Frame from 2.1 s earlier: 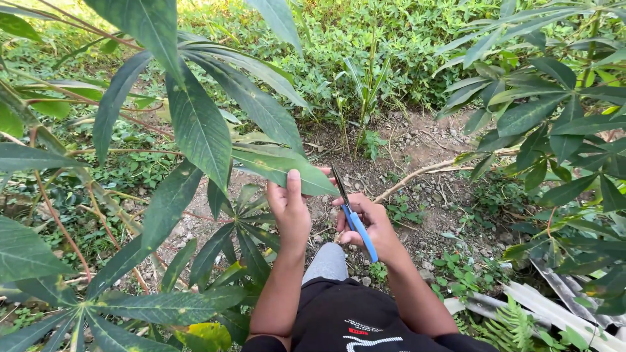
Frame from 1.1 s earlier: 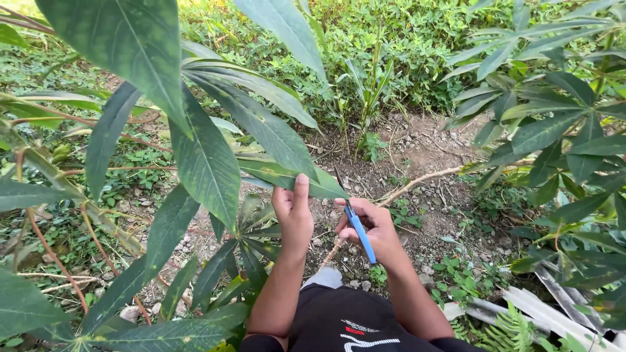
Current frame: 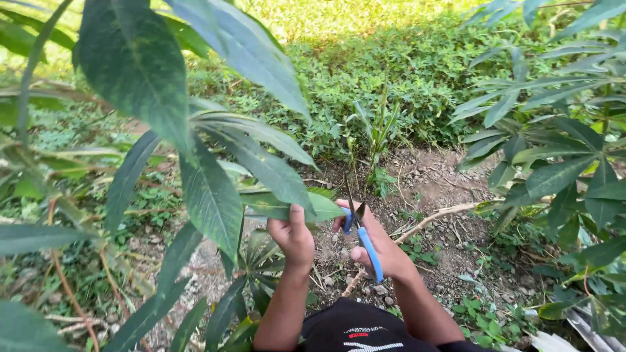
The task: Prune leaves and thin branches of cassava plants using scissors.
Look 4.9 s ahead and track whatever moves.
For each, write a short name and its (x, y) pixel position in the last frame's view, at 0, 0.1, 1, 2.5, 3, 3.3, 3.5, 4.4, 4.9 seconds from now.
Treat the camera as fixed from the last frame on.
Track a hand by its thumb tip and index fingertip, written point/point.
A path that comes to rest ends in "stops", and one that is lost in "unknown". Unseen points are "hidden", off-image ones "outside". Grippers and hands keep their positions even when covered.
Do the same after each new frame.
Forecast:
blue-handled scissors: (360, 231) (360, 229) (408, 247) (394, 290) (382, 291) (382, 296) (379, 299) (371, 304) (379, 303)
green cassava leaf: (291, 205) (294, 208) (309, 236) (314, 247) (312, 249) (311, 254) (308, 253) (303, 264) (307, 260)
left hand: (293, 207)/(295, 204) (296, 208)/(297, 206) (317, 243)/(311, 230) (327, 261)/(325, 244) (329, 264)/(323, 247) (326, 267)/(323, 250) (321, 267)/(318, 252) (315, 280)/(309, 265) (319, 275)/(317, 255)
right hand: (352, 255)/(339, 201) (353, 257)/(339, 204) (399, 254)/(382, 222) (385, 318)/(363, 258) (375, 317)/(351, 263) (372, 325)/(350, 266) (369, 328)/(347, 271) (361, 329)/(342, 286) (372, 342)/(350, 273)

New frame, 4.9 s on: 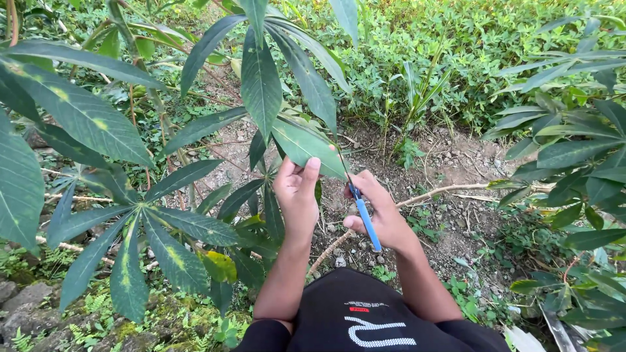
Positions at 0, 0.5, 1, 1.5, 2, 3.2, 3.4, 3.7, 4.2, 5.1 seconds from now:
left hand: (314, 162)/(316, 148) (316, 159)/(317, 152) (315, 161)/(314, 154) (316, 160)/(315, 156) (324, 161)/(323, 153) (328, 164)/(328, 156) (329, 164)/(328, 157) (330, 162)/(330, 156) (331, 161)/(330, 154) (328, 167)/(328, 159)
right hand: (342, 226)/(341, 174) (340, 225)/(336, 179) (340, 221)/(336, 180) (343, 219)/(344, 181) (348, 229)/(348, 183) (350, 228)/(347, 188) (350, 227)/(346, 185) (349, 224)/(345, 181) (351, 221)/(347, 184) (347, 220)/(345, 188)

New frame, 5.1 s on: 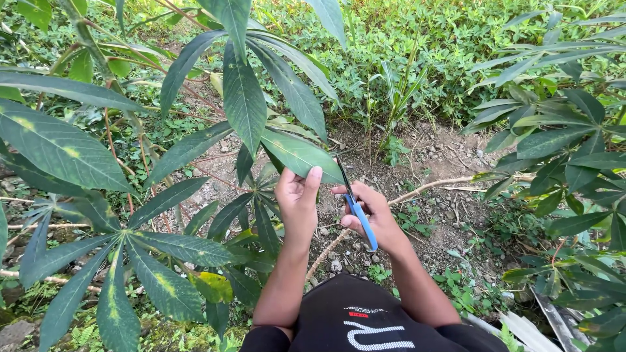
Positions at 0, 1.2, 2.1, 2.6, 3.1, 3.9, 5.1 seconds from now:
left hand: (316, 171)/(314, 163) (312, 172)/(311, 163) (311, 166)/(308, 156) (305, 165)/(303, 155) (308, 167)/(306, 160) stops
right hand: (338, 223)/(334, 191) (343, 222)/(345, 188) (341, 214)/(342, 184) (340, 210)/(338, 183) (341, 215)/(338, 185) stops

